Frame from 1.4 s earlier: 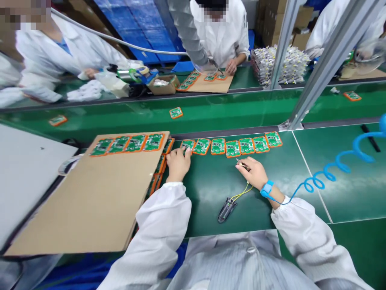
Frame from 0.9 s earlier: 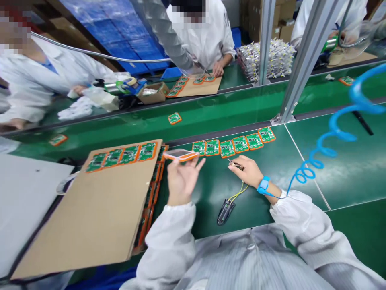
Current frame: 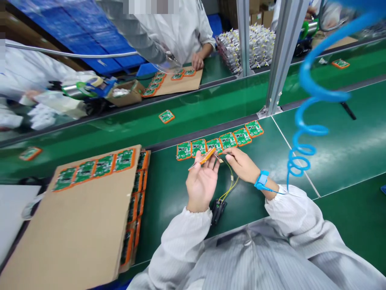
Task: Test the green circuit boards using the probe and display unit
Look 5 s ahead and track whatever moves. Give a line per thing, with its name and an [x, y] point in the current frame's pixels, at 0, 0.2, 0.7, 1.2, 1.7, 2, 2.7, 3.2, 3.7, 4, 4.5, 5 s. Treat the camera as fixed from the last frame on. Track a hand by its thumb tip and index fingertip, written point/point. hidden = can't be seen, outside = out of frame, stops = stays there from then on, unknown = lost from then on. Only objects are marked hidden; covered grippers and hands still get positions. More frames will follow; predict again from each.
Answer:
orange-edged display unit with green circuit board: [203, 159] [205, 160] [211, 159] [219, 153] [222, 145] [223, 145] [223, 155] [222, 155] [220, 157] [216, 156] [217, 157] [221, 159]
orange-edged display unit with green circuit board: [166, 117] [166, 117] [166, 117] [166, 117] [191, 105] [191, 108] [169, 155] stops
black battery holder with yellow probe leads: [218, 211] [219, 209] [222, 194] [221, 184] [217, 166] [218, 167] [223, 187] [223, 187] [221, 187] stops
left hand: [199, 161]/[201, 154] [204, 164]/[202, 152] [223, 172]/[200, 149] [186, 112]/[172, 108] [201, 109]/[183, 106] [198, 116]/[188, 102] [183, 161]/[173, 139] [218, 159]/[219, 147] [217, 166]/[214, 146] [214, 165]/[210, 145] [216, 165]/[211, 147] [219, 163]/[217, 151]
right hand: [223, 157]/[220, 157] [226, 155]/[220, 159] [231, 151]/[229, 158] [230, 149]/[226, 156] [232, 141]/[229, 152] [232, 140]/[232, 152] [230, 147]/[229, 154] [230, 147]/[228, 155] [226, 151]/[226, 159] [222, 160]/[223, 159] [224, 157]/[226, 162] [235, 144]/[232, 155]

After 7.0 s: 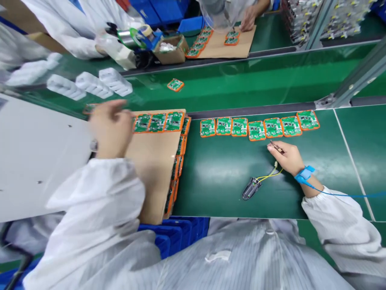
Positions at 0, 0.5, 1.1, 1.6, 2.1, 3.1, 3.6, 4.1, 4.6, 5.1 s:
orange-edged display unit with green circuit board: [207, 127] [208, 126] [262, 133] [267, 137] [266, 137] [283, 136] [283, 134] [284, 137] [282, 139] [280, 139]
orange-edged display unit with green circuit board: [176, 85] [176, 85] [176, 85] [176, 85] [176, 85] [176, 85] [192, 103] [204, 115] [212, 124] [211, 125]
black battery holder with yellow probe leads: [251, 188] [254, 189] [253, 194] [258, 194] [263, 193] [276, 172] [278, 156] [277, 164] [274, 173] [273, 173]
left hand: [157, 113]/[154, 104] [217, 133]/[210, 122] [258, 131]/[261, 133] [264, 135]/[269, 135] [264, 137]/[266, 133] [250, 81]/[230, 68] unknown
right hand: [269, 148]/[267, 147] [270, 148]/[268, 151] [265, 151]/[266, 157] [267, 147]/[269, 156] [281, 141]/[271, 141] [295, 134]/[281, 141] [297, 131]/[282, 137] [295, 134]/[286, 142] [292, 137]/[282, 140] [291, 136]/[281, 141]

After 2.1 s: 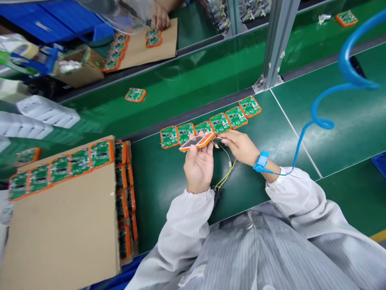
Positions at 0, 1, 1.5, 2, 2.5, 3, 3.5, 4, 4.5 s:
orange-edged display unit with green circuit board: [198, 142] [216, 135] [217, 131] [219, 135] [219, 137] [217, 138] [215, 141] [211, 141] [215, 145]
orange-edged display unit with green circuit board: [136, 95] [136, 95] [145, 122] [149, 135] [152, 143] stops
black battery holder with yellow probe leads: [217, 197] [219, 173] [214, 157] [218, 165] [222, 174] stops
left hand: [194, 144]/[197, 137] [167, 84]/[143, 74] unknown
right hand: [221, 139]/[214, 141] [224, 129]/[220, 139] [227, 125]/[221, 135] [226, 129]/[225, 139] [225, 132]/[222, 138] [224, 132]/[221, 138] [221, 137]/[223, 144] [218, 148]/[220, 146] [220, 136]/[225, 149]

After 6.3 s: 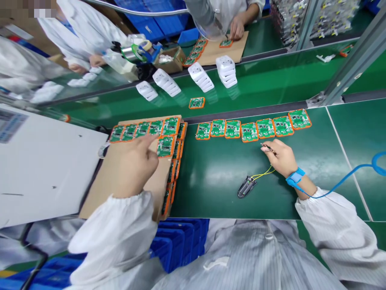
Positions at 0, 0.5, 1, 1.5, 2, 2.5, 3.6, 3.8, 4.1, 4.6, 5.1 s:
orange-edged display unit with green circuit board: [197, 103] [231, 120] [261, 134] [276, 143] [273, 146] [278, 145] [267, 145] [267, 145] [265, 145] [265, 145] [262, 145]
black battery holder with yellow probe leads: [246, 187] [247, 186] [248, 190] [253, 190] [256, 189] [256, 179] [253, 180] stops
right hand: [263, 148]/[260, 146] [263, 146]/[259, 146] [261, 147]/[259, 152] [264, 143]/[263, 147] [272, 140]/[262, 140] [274, 139]/[262, 147] [268, 142]/[261, 146] [268, 143]/[261, 147] stops

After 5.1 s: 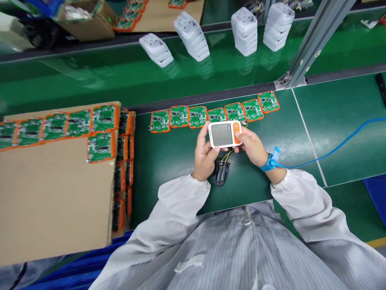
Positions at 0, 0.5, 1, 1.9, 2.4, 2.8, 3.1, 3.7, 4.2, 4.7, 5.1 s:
orange-edged display unit with green circuit board: [160, 121] [160, 121] [160, 121] [160, 121] [160, 121] [160, 121] [160, 121] [160, 121] [155, 128] [198, 125] [217, 132]
orange-edged display unit with green circuit board: [225, 134] [222, 133] [225, 136] [219, 142] [210, 145] [209, 152] [164, 159] [72, 152] stops
black battery holder with yellow probe leads: [222, 173] [222, 173] [221, 174] [219, 183] [215, 191] [211, 198] [213, 196] [214, 193] [214, 194] [216, 193] [221, 186]
left hand: [218, 147]/[207, 122] [215, 146]/[203, 121] [218, 148]/[207, 123] [208, 133]/[216, 132] [205, 140]/[213, 146] [205, 149]/[212, 154] [146, 163]/[155, 153] [73, 169]/[72, 144] [172, 131]/[156, 124] [182, 124]/[199, 125] [208, 131]/[216, 131]
right hand: [233, 134]/[229, 134] [229, 140]/[225, 133] [232, 133]/[229, 138] [234, 133]/[229, 132] [228, 140]/[226, 141] [219, 153]/[218, 147] [224, 146]/[222, 148] [223, 145]/[221, 144] [222, 146]/[221, 144] [224, 142]/[224, 144] [227, 138]/[226, 140]

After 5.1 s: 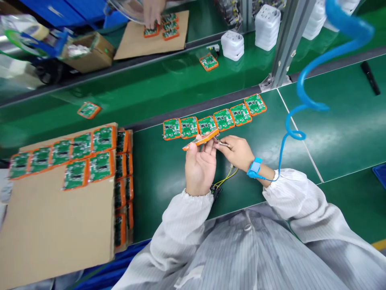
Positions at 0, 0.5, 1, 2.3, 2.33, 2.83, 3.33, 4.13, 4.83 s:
orange-edged display unit with green circuit board: [201, 140] [191, 142] [195, 143] [202, 143] [203, 143] [214, 139] [218, 136] [222, 132] [220, 136]
orange-edged display unit with green circuit board: [89, 110] [89, 110] [89, 110] [89, 110] [89, 110] [89, 110] [147, 90] [145, 101] [155, 133]
black battery holder with yellow probe leads: [214, 193] [215, 194] [216, 197] [217, 194] [217, 194] [221, 183] [222, 173] [222, 165] [225, 172]
left hand: [191, 141]/[201, 140] [183, 143]/[192, 140] [187, 144]/[198, 143] [198, 150]/[200, 138] [199, 150]/[200, 137] [219, 158]/[200, 126] [168, 90]/[141, 84] [156, 109]/[153, 94] [205, 147]/[196, 121]
right hand: [215, 144]/[217, 147] [215, 148]/[222, 141] [214, 144]/[216, 146] [222, 136]/[215, 136] [222, 136]/[215, 136] [226, 130]/[226, 145] [229, 127]/[223, 138] [232, 125]/[225, 134] [228, 129]/[221, 132]

